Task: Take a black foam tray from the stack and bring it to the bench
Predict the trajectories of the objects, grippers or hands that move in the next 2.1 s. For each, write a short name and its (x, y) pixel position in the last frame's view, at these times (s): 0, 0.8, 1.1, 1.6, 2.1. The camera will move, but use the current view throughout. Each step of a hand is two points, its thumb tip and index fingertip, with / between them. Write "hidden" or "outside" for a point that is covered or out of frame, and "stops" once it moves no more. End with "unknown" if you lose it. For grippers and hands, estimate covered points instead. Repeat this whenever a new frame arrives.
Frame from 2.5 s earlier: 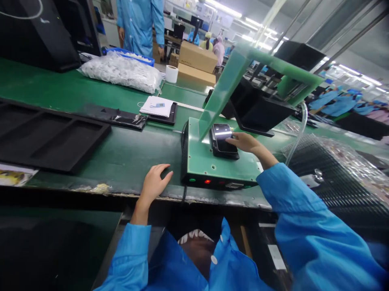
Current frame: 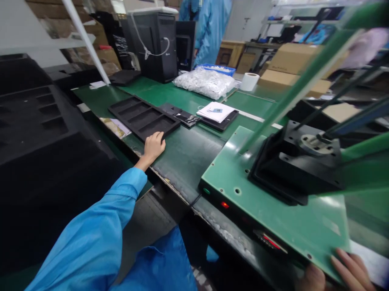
left hand: (163, 139)/(162, 132) (217, 147)/(209, 148) (215, 146)/(208, 147) (216, 146)/(208, 148) (212, 147)/(207, 147)
right hand: (306, 259)/(337, 261) outside outside outside outside

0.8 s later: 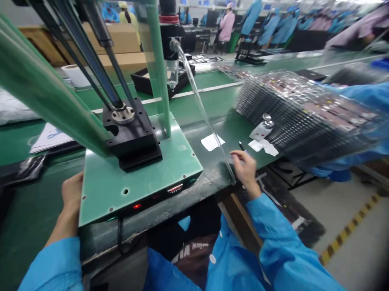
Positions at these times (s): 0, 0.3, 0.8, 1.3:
blue pen: (243, 149) (243, 149) (228, 137) (230, 136)
right hand: (235, 157)/(231, 156) (231, 158)/(230, 155) (232, 145)/(226, 141) (232, 139)/(231, 133)

